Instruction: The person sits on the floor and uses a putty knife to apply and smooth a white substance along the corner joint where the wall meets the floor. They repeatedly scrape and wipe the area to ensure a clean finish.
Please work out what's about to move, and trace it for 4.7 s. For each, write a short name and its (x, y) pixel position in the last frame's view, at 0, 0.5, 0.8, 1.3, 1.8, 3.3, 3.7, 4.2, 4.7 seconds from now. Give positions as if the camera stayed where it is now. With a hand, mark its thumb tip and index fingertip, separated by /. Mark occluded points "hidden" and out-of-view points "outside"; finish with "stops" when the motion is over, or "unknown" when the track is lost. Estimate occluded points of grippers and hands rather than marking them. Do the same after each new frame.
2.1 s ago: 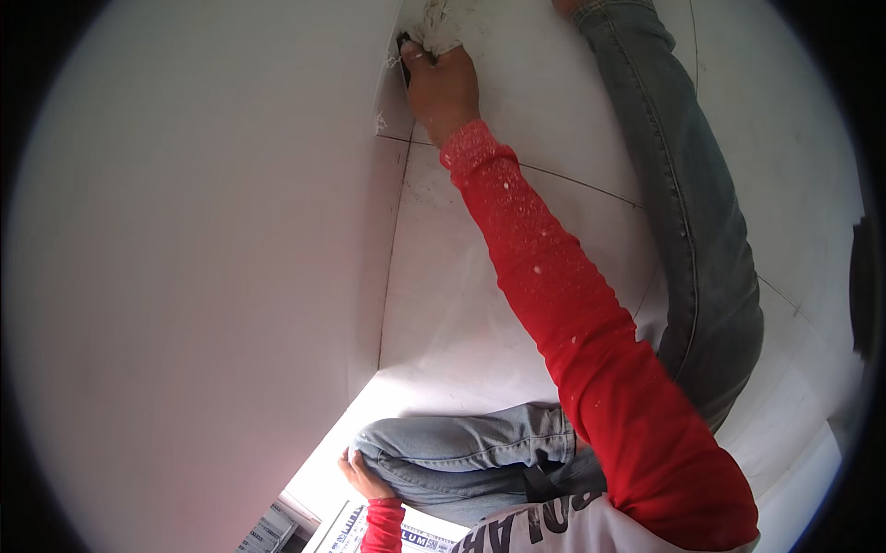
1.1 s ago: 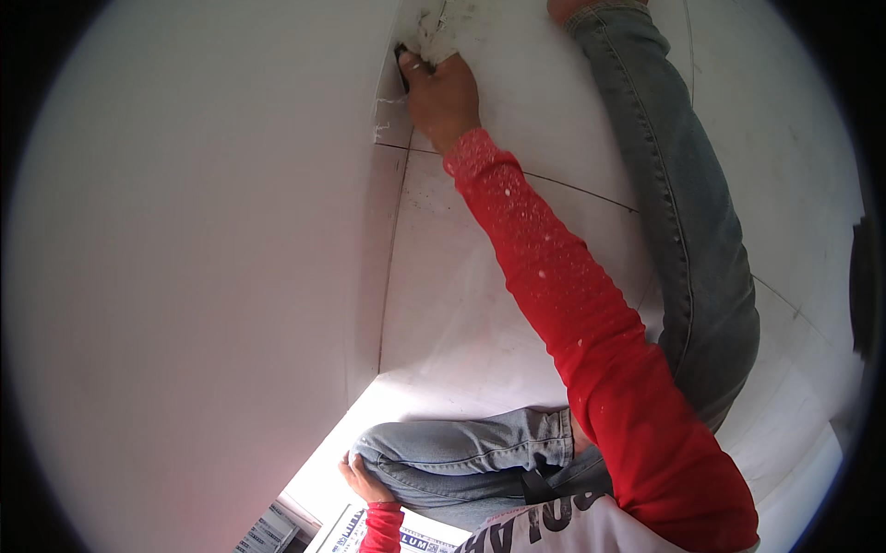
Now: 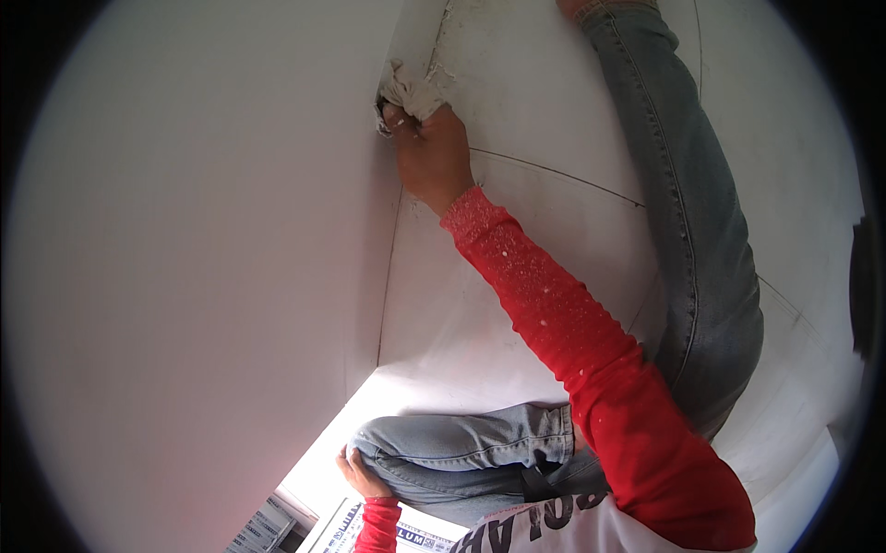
black putty knife: (382, 111) (405, 81) (385, 112) (392, 111) (399, 103) (395, 163) (394, 160) (403, 138) (401, 142)
frayed white rag: (417, 91) (438, 57) (420, 93) (428, 89) (430, 79) (423, 122) (421, 118) (433, 94) (432, 95)
right hand: (396, 98)/(395, 92) (405, 78)/(404, 67) (393, 105)/(393, 84) (400, 108)/(395, 90) (401, 113)/(391, 91) (395, 126)/(392, 117) (393, 128)/(391, 123) (396, 112)/(395, 99) (394, 124)/(390, 109)

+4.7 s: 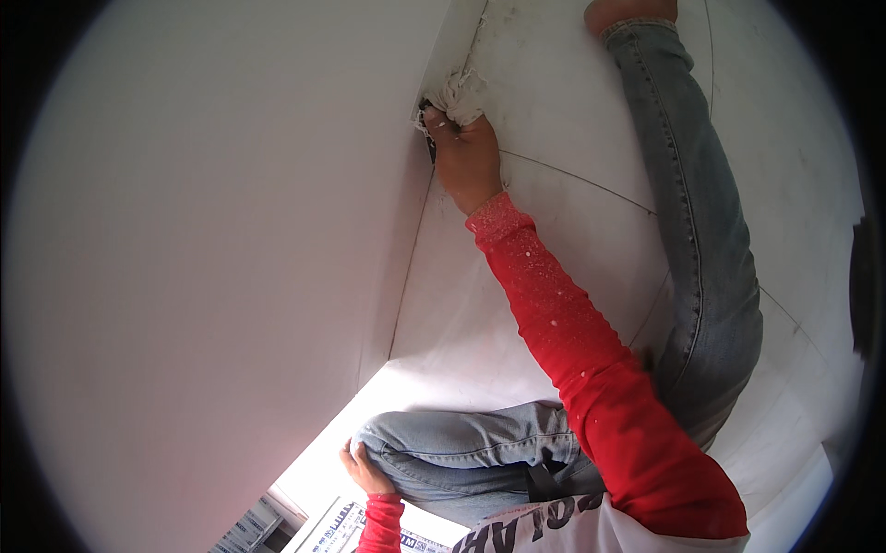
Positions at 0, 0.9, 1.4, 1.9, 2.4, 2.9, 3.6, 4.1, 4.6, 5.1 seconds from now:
black putty knife: (429, 141) (425, 168) (426, 169) (400, 231) (425, 156) (401, 229) (402, 244) (412, 215) stops
frayed white rag: (461, 100) (465, 131) (458, 126) (422, 201) (452, 117) (421, 195) (419, 212) (438, 180) (428, 193) (430, 181)
right hand: (423, 124)/(420, 109) (432, 135)/(432, 146) (424, 139)/(424, 134) (400, 211)/(402, 191) (422, 131)/(423, 125) (403, 199)/(403, 183) (401, 222)/(399, 210) (410, 174)/(411, 159) (407, 195)/(407, 185) (409, 188)/(408, 177)

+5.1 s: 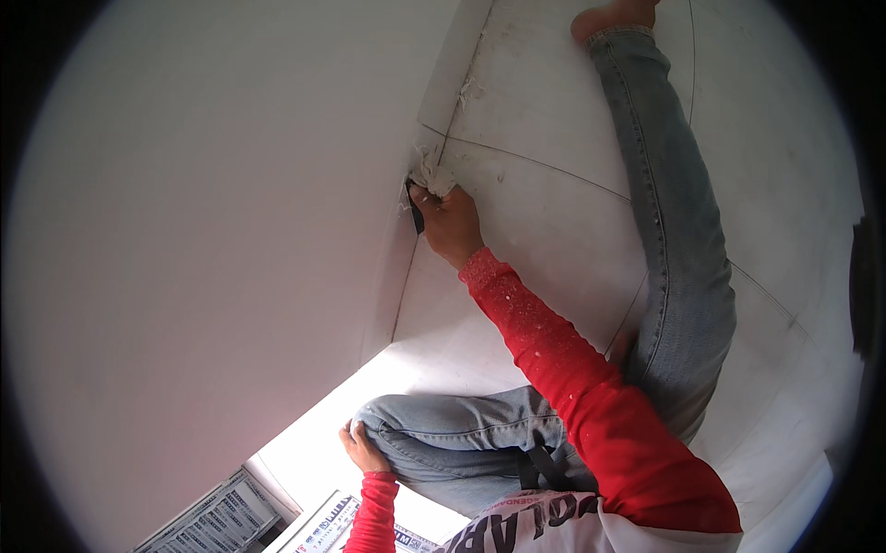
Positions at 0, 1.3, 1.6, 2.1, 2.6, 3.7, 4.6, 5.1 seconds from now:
black putty knife: (415, 210) (412, 208) (411, 214) (406, 230) (428, 170) (411, 171) stops
frayed white rag: (435, 177) (431, 175) (431, 177) (421, 191) (464, 143) (427, 134) (431, 129) (434, 131)
right hand: (416, 182)/(416, 173) (416, 181)/(415, 167) (411, 179)/(411, 166) (404, 199)/(404, 189) (432, 145)/(432, 145) (409, 147)/(407, 138) (413, 140)/(410, 129) (411, 140)/(410, 133)

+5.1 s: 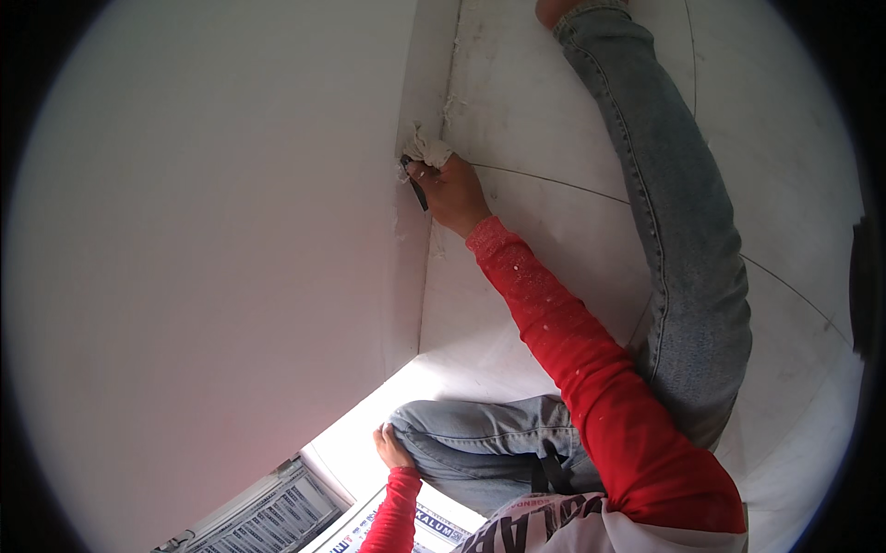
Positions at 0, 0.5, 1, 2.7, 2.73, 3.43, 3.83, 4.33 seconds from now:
black putty knife: (417, 188) (416, 181) (419, 173) (425, 187) (428, 184) (423, 169) (420, 201) (422, 188)
frayed white rag: (432, 151) (433, 145) (436, 141) (447, 154) (450, 152) (438, 133) (427, 157) (442, 150)
left hand: (387, 425)/(390, 423) (388, 426)/(391, 422) (388, 426)/(391, 422) (386, 431)/(386, 427) (386, 432)/(386, 427) (497, 395)/(455, 346) stops
right hand: (410, 164)/(410, 156) (411, 161)/(412, 152) (417, 155)/(413, 142) (420, 165)/(421, 158) (420, 164)/(422, 157) (421, 150)/(420, 139) (414, 178)/(415, 175) (417, 163)/(419, 157)

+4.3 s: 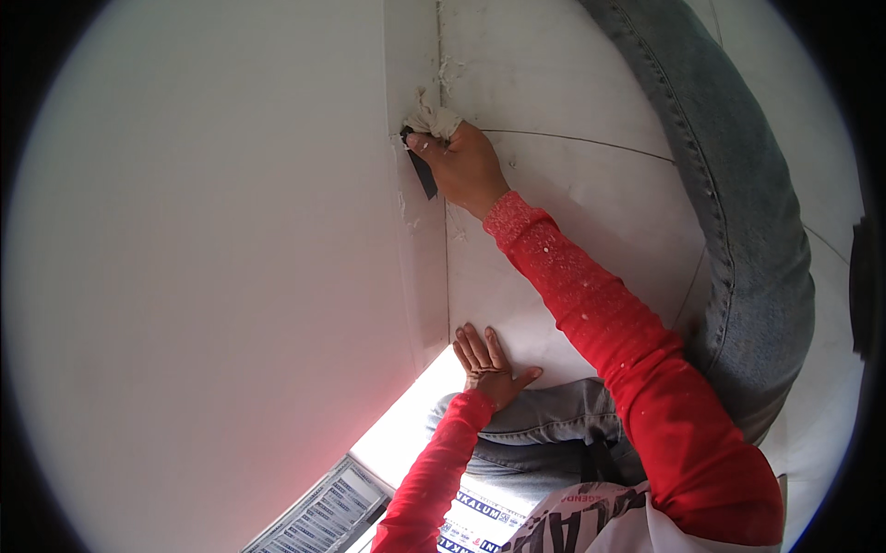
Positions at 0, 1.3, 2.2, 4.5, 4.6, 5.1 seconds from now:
right hand: (409, 139)/(411, 133) (409, 138)/(411, 133) (411, 140)/(409, 132) (415, 144)/(416, 137) (414, 153)/(419, 147) (413, 158)/(411, 150)

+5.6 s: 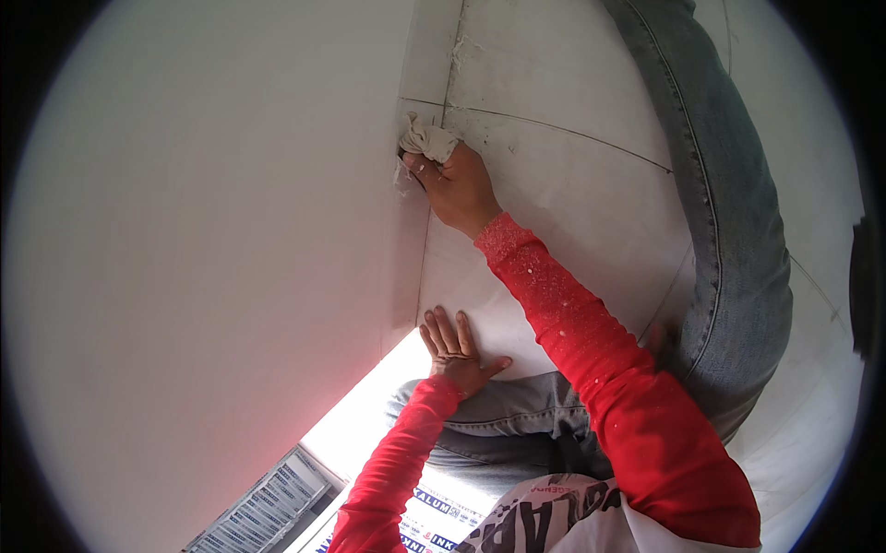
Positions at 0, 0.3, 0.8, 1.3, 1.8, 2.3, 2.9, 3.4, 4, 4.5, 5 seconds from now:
black putty knife: (413, 173) (416, 176) (404, 194) (414, 187) (429, 119) (421, 144) (431, 118) (442, 138) (523, 237) (562, 263) (474, 91)
frayed white rag: (429, 140) (435, 139) (425, 178) (428, 152) (451, 81) (443, 109) (453, 73) (468, 105) (552, 180) (582, 216) (488, 52)
right hand: (407, 149)/(405, 143) (411, 143)/(411, 133) (410, 179)/(408, 169) (413, 157)/(409, 145) (419, 109)/(419, 101) (419, 125)/(416, 112) (424, 112)/(423, 104) (429, 127)/(430, 115) (521, 197)/(519, 195) (557, 234)/(559, 229) (463, 60)/(479, 63)

